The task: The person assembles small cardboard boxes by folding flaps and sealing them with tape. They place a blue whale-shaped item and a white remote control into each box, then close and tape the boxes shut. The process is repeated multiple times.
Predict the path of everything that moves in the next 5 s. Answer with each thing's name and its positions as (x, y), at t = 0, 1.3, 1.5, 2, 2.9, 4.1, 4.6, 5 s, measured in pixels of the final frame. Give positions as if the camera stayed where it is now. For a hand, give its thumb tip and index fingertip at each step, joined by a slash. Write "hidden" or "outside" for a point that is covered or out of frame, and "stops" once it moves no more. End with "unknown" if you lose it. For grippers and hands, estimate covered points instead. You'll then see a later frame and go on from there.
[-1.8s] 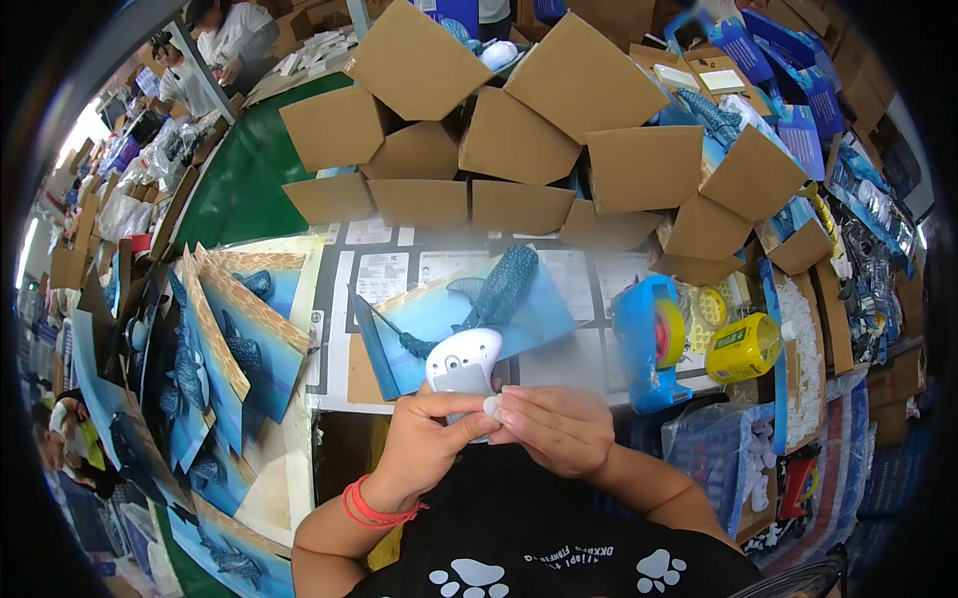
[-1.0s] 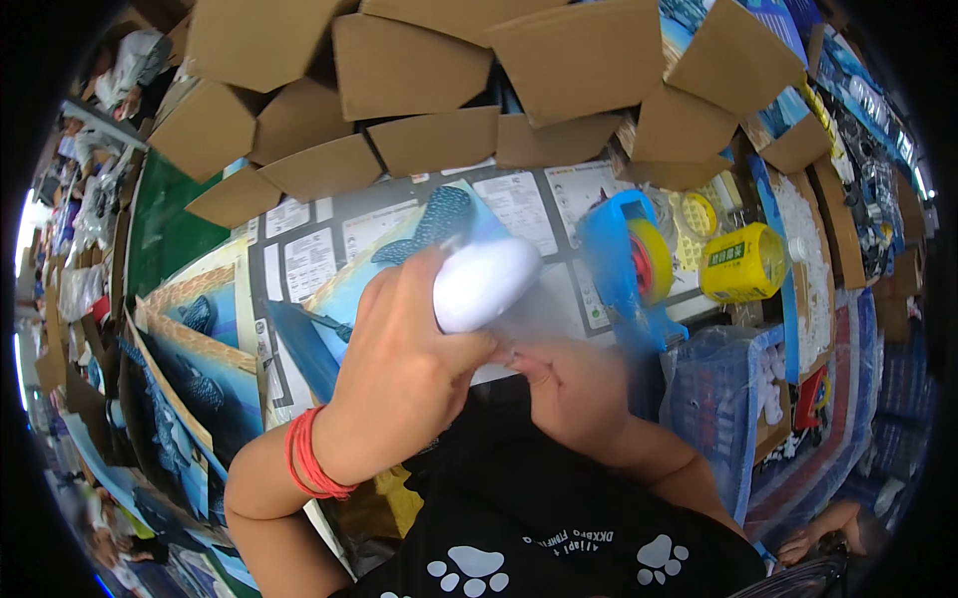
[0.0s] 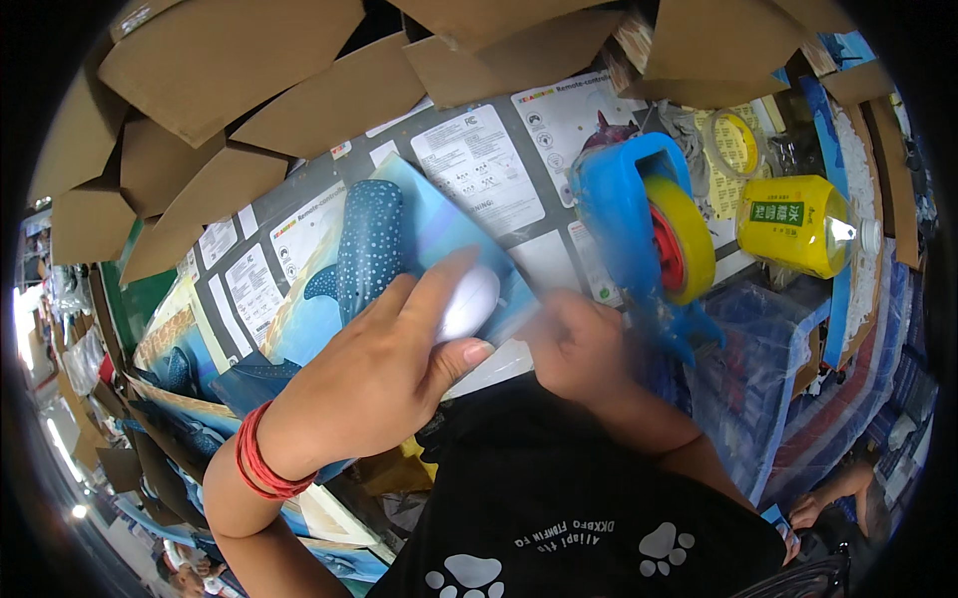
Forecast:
white remote control: (467, 303) (476, 306) (478, 306) (481, 303) (487, 302) (491, 308) (494, 299) (484, 294)
left hand: (482, 351)/(469, 261) (480, 352)/(477, 269) (481, 354)/(478, 270) (485, 350)/(483, 267) (476, 348)/(486, 267) (483, 349)/(491, 275) (486, 336)/(492, 266) (479, 334)/(482, 264)
right hand: (509, 321)/(523, 313) (513, 324)/(526, 317) (513, 318)/(513, 323) (525, 324)/(513, 306) (517, 317)/(512, 325) (518, 329)/(528, 304) (518, 321)/(532, 298) (521, 287)/(506, 304)

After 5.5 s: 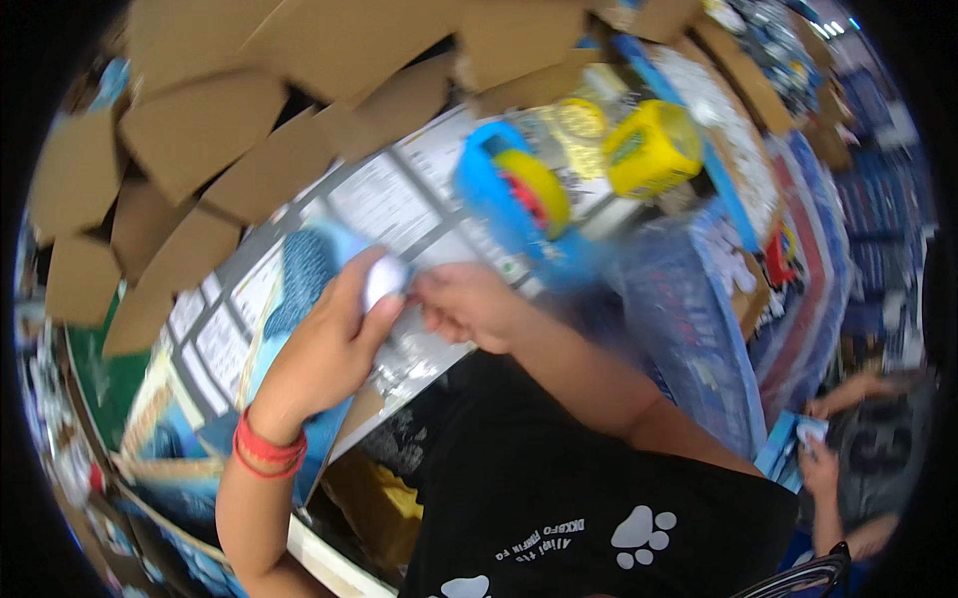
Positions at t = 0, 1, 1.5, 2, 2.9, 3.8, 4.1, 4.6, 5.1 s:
white remote control: (385, 281) (380, 293) (362, 323) (362, 323) (372, 309) (382, 297) stops
cardboard insert with blue whale shark toy: (296, 321) (294, 327) (300, 366) (300, 366) (324, 399) (337, 415) stops
small white plastic fastener: hidden hidden (399, 414) (438, 414) hidden hidden hidden hidden hidden
left hand: (395, 310)/(382, 256) (401, 349)/(408, 325) (408, 429)/(398, 417) (428, 429)/(419, 432) (361, 326)/(355, 265) (400, 346)/(368, 270) (401, 337)/(363, 270) stops
right hand: (420, 278)/(415, 303) (740, 159)/(739, 154) (409, 440)/(380, 406) (441, 435)/(419, 394) (414, 352)/(418, 353) (411, 343)/(415, 346) (424, 330)/(413, 344) (412, 346)/(410, 336) (415, 339)/(413, 351)

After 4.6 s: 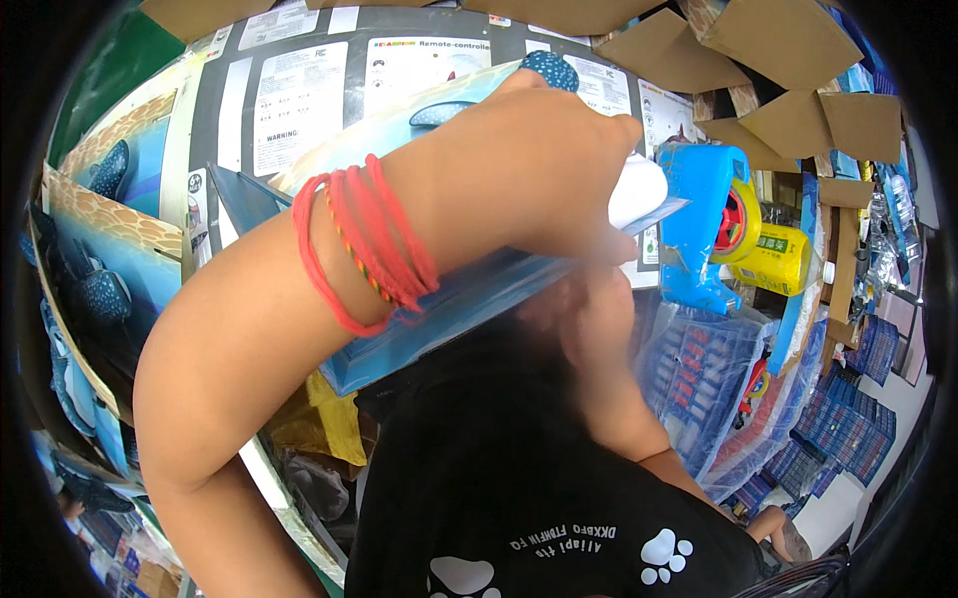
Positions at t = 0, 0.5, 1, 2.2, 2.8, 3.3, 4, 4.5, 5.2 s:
white remote control: (636, 191) (637, 191) (636, 191) (628, 193) (598, 175) (604, 188) (816, 246) hidden hidden
cardboard insert with blue whale shark toy: (464, 269) (466, 264) (466, 265) (463, 264) (446, 193) (450, 210) (536, 220) hidden hidden
left hand: (616, 247)/(603, 154) (617, 249)/(603, 153) (615, 246)/(598, 151) (608, 249)/(597, 151) (578, 219)/(569, 142) (591, 247)/(587, 149) (322, 485)/(342, 517) unknown
right hand: (578, 255)/(561, 242) (589, 251)/(554, 257) (601, 247)/(573, 247) (563, 264)/(574, 245) (532, 224)/(528, 214) (532, 228)/(519, 236) (728, 337)/(650, 181) (834, 353)/(828, 333) (683, 265)/(668, 213)

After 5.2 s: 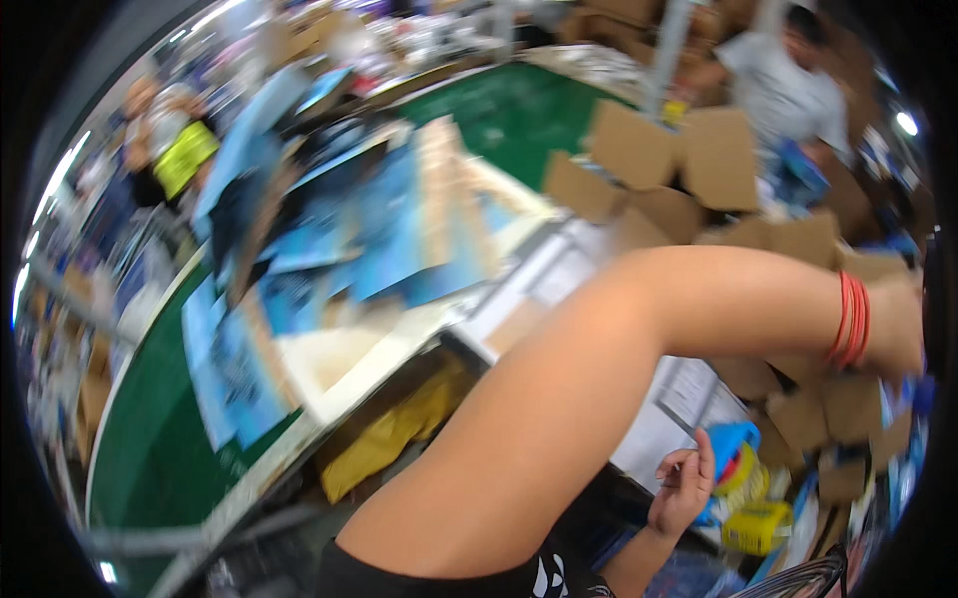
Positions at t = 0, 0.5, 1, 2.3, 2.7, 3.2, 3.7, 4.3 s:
cardboard insert with blue whale shark toy: (247, 164) (217, 201) (230, 187) (742, 363) (730, 365) (756, 347) (782, 317) (762, 317)
left hand: (883, 372)/(885, 354) (269, 237)/(252, 221) (255, 221)/(243, 199) (656, 308)/(657, 285) (658, 354)/(651, 251) (676, 336)/(702, 291) (703, 357)/(693, 304) (695, 350)/(690, 309)
right hand: (688, 453)/(691, 427) (563, 374)/(553, 364) (578, 386)/(569, 380) (787, 422)/(790, 393) (765, 361)/(748, 331) (858, 361)/(846, 289) (766, 339)/(784, 249) (719, 361)/(744, 287)

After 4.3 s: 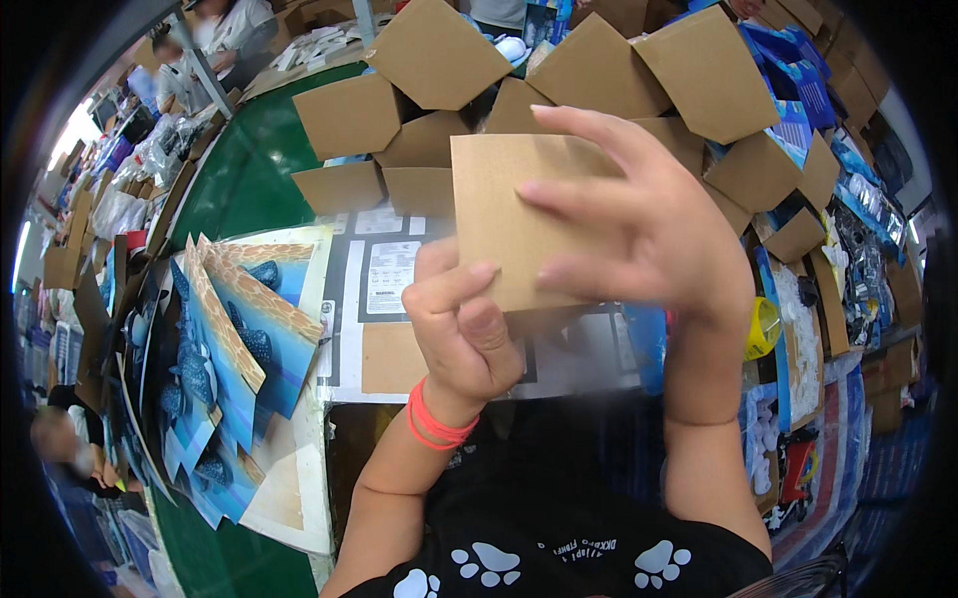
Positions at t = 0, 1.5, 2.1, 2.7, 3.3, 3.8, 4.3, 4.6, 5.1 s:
cardboard insert with blue whale shark toy: (539, 239) (553, 230) (519, 241) (499, 228) (576, 241) (594, 253) (586, 245) (565, 224) (539, 208)
strip of clear tape: hidden hidden (675, 358) (688, 381) (676, 396) (600, 344) (579, 341) (549, 304) hidden
left hand: (499, 316)/(475, 260) (506, 294)/(496, 254) (390, 282)/(386, 235) (365, 253)/(365, 216) (538, 311)/(537, 277) (578, 348)/(582, 314) (574, 342)/(576, 303) (552, 320)/(542, 277) (537, 308)/(520, 270)
right hand: (560, 279)/(531, 183) (739, 335)/(748, 302) (675, 371)/(673, 368) (694, 385)/(686, 389) (673, 407)/(672, 408) (612, 343)/(588, 345) (608, 354)/(580, 348) (561, 315)/(541, 294) (530, 277)/(538, 255)

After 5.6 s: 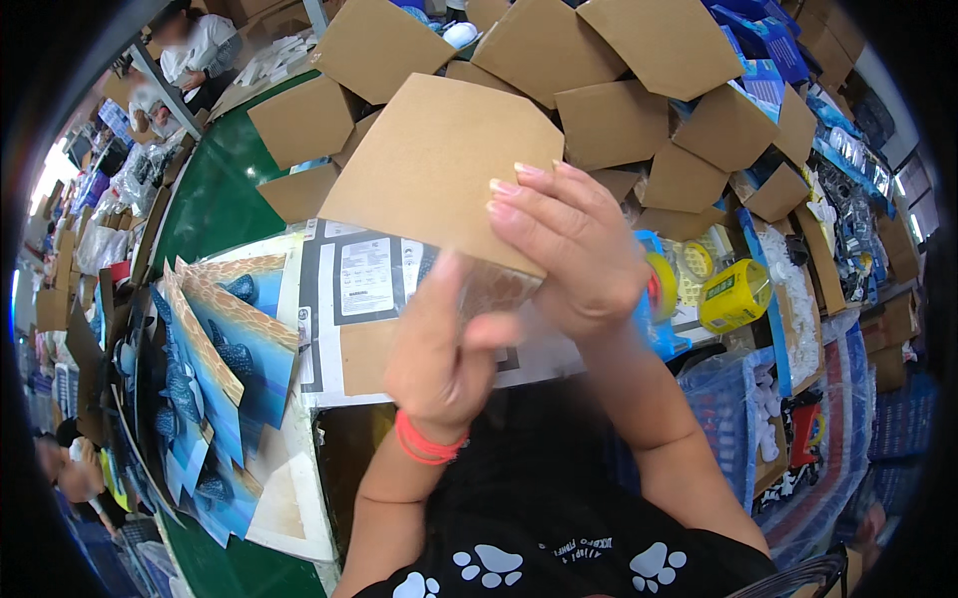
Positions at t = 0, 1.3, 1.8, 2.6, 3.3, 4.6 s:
cardboard insert with blue whale shark toy: (449, 187) (521, 219) (518, 213) (475, 182) (468, 157) (484, 157)
strip of clear tape: hidden (665, 330) (665, 364) (586, 194) (594, 226) (589, 211)
left hand: (509, 307)/(464, 257) (526, 210)/(513, 158) (501, 210)/(516, 161) (544, 229)/(546, 188) (556, 202)/(540, 175) (600, 173)/(563, 165)
right hand: (503, 249)/(495, 209) (671, 333)/(666, 335) (667, 370)/(670, 372) (604, 173)/(592, 206) (678, 206)/(642, 218) (614, 220)/(576, 233)

